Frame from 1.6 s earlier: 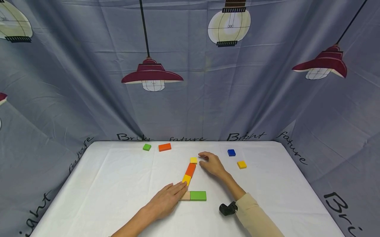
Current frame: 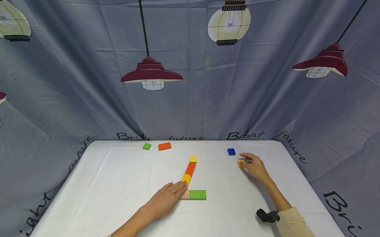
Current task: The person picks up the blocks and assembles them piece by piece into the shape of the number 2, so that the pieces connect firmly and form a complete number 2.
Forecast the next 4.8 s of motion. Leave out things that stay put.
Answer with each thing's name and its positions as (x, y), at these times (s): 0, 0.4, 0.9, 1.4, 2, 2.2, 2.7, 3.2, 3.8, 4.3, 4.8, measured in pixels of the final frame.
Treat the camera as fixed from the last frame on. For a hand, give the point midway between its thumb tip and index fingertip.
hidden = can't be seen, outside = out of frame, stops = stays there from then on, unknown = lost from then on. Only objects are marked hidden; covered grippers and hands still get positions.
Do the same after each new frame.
yellow square block: (241, 164) (241, 164) (241, 164) (241, 164) (236, 159) (232, 156) (223, 151) (213, 149) (202, 149) (196, 150) (196, 150)
right hand: (244, 159) (245, 161) (246, 164) (246, 164) (240, 159) (237, 157) (226, 152) (217, 149) (205, 150) (198, 150) (198, 151)

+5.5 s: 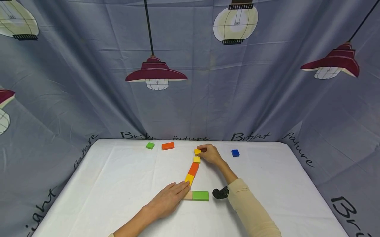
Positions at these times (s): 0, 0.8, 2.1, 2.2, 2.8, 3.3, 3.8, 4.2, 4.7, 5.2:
right hand: (201, 152) (200, 153) (207, 150) (208, 150) (232, 146) (240, 150) (241, 152) stops

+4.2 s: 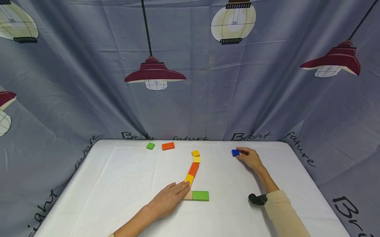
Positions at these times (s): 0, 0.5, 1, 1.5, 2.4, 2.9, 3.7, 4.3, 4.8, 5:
blue square block: (236, 153) (236, 153) (236, 153) (235, 152) (226, 149) (216, 147) (206, 146) (200, 145) (197, 145) (196, 146)
right hand: (242, 152) (241, 153) (241, 153) (240, 153) (231, 149) (221, 146) (211, 146) (204, 145) (201, 145) (201, 145)

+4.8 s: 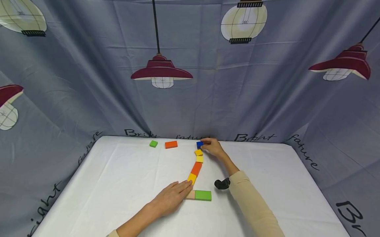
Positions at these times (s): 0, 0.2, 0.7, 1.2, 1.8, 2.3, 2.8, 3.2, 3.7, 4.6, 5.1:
right hand: (205, 144) (204, 144) (203, 144) (203, 144) (201, 145) (201, 146) (200, 146) (201, 145) (202, 145) (200, 151) (200, 152)

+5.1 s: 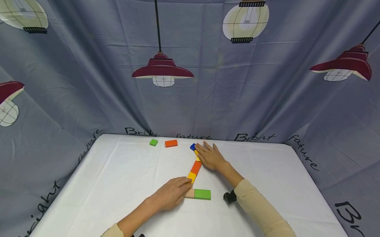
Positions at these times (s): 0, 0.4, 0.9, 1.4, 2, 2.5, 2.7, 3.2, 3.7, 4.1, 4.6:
orange rectangular block: (171, 144) (171, 144) (171, 144) (172, 143) (178, 143) (183, 144) stops
left hand: (193, 190) (186, 164) (174, 142) (174, 142) (180, 143) (185, 143) (187, 143) (188, 144) (181, 142) (168, 141) (157, 140)

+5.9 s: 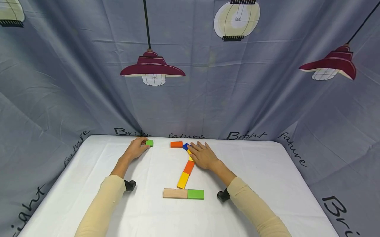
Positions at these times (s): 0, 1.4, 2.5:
green square block: (150, 143) (166, 144) (166, 145)
left hand: (151, 143) (169, 146) (169, 147)

